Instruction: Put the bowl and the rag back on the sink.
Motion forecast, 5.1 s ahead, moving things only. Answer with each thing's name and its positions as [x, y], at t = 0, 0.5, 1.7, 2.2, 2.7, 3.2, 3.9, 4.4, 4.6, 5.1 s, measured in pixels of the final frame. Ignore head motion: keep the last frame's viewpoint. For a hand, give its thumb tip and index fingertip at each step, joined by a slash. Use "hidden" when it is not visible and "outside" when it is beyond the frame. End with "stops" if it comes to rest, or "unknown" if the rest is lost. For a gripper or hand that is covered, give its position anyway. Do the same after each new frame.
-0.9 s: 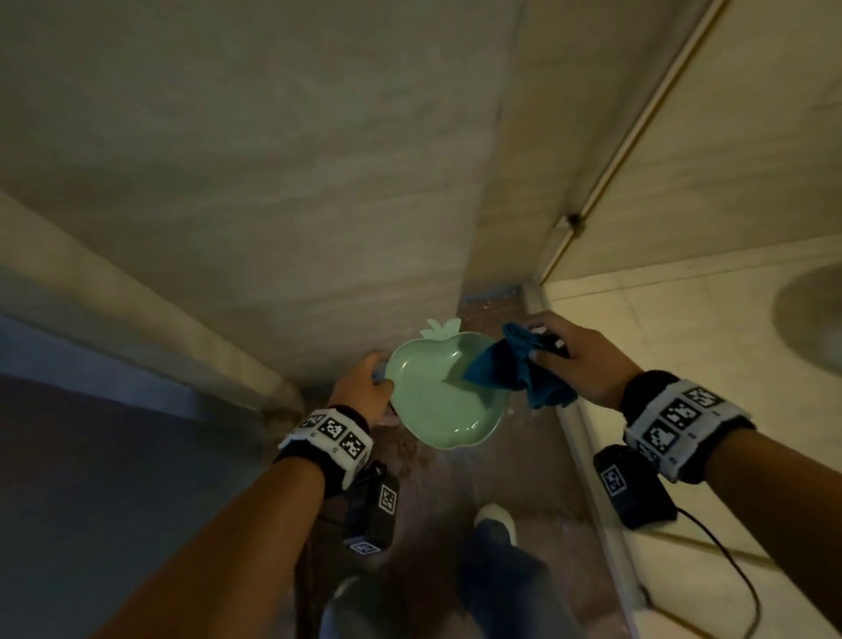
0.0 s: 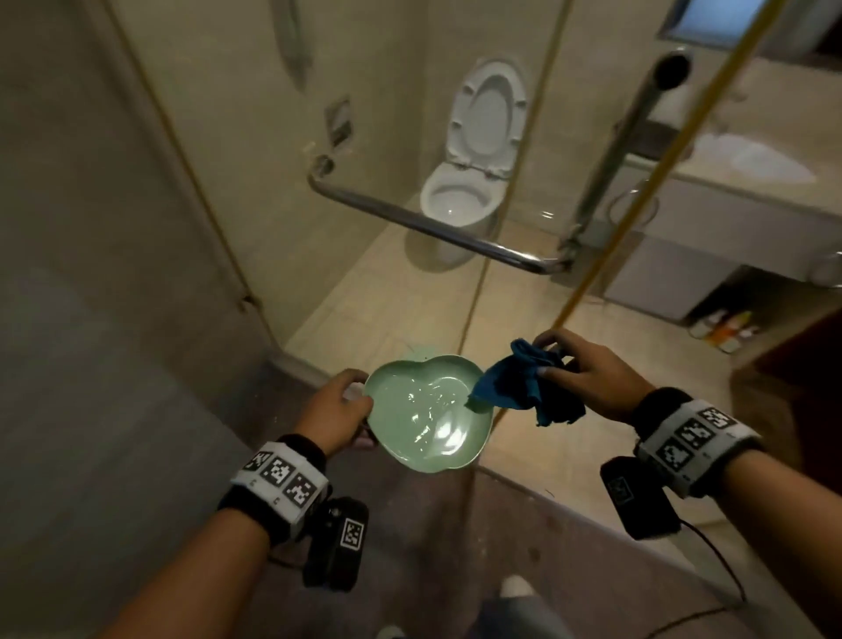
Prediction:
green apple-shaped bowl: [429, 412] [692, 415] [800, 174] [792, 123] [755, 107] [693, 93] [654, 125] [648, 135] stops
blue rag: [529, 382] [793, 387] outside [832, 126] [814, 93] [736, 82] [687, 122] [670, 145] stops
left hand: [372, 402]/[379, 380] [617, 381]/[616, 369] [736, 170]/[738, 165] [737, 126]/[741, 120] [707, 114]/[703, 112] [655, 99]/[657, 96] [625, 128]/[626, 128] [623, 135]/[621, 137] [622, 131]/[619, 131] [652, 90]/[646, 87]
right hand: [542, 368]/[537, 349] [808, 373]/[805, 352] outside outside [820, 86]/[819, 79] [741, 76]/[739, 71] [691, 119]/[697, 116] [678, 136]/[678, 140] [679, 132]/[679, 140] [692, 94]/[691, 97]

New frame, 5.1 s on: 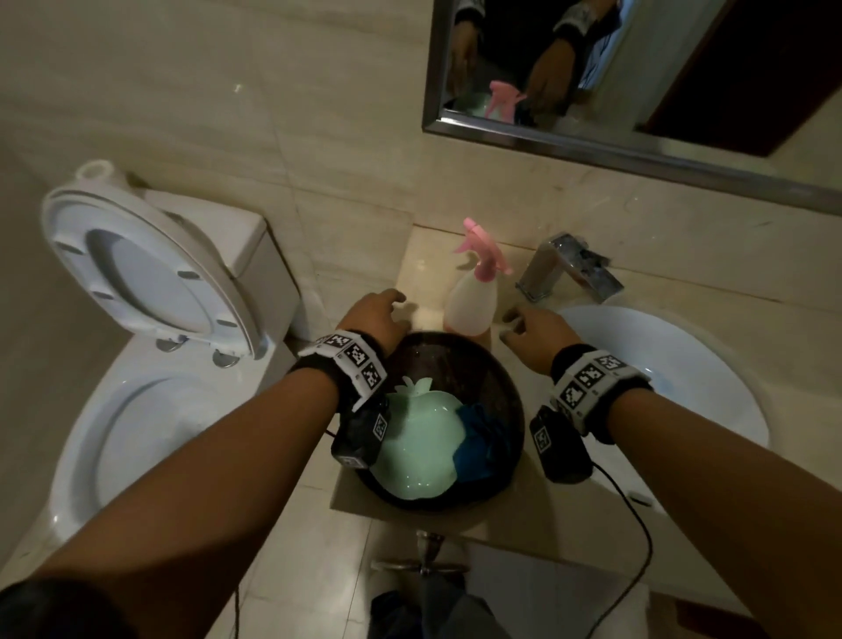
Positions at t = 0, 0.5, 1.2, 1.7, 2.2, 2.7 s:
white spray bottle with pink trigger: [474, 289] [474, 289] [482, 293] [465, 316] [465, 350] [465, 357]
left hand: [409, 317]/[403, 293] [452, 262]/[451, 237] [459, 266]/[455, 258] [443, 290]/[440, 282] [437, 328]/[437, 317] [433, 335]/[434, 324]
right hand: [501, 327]/[505, 316] [497, 268]/[503, 258] [513, 272]/[502, 264] [504, 294]/[492, 283] [504, 330]/[491, 322] [505, 334]/[487, 326]

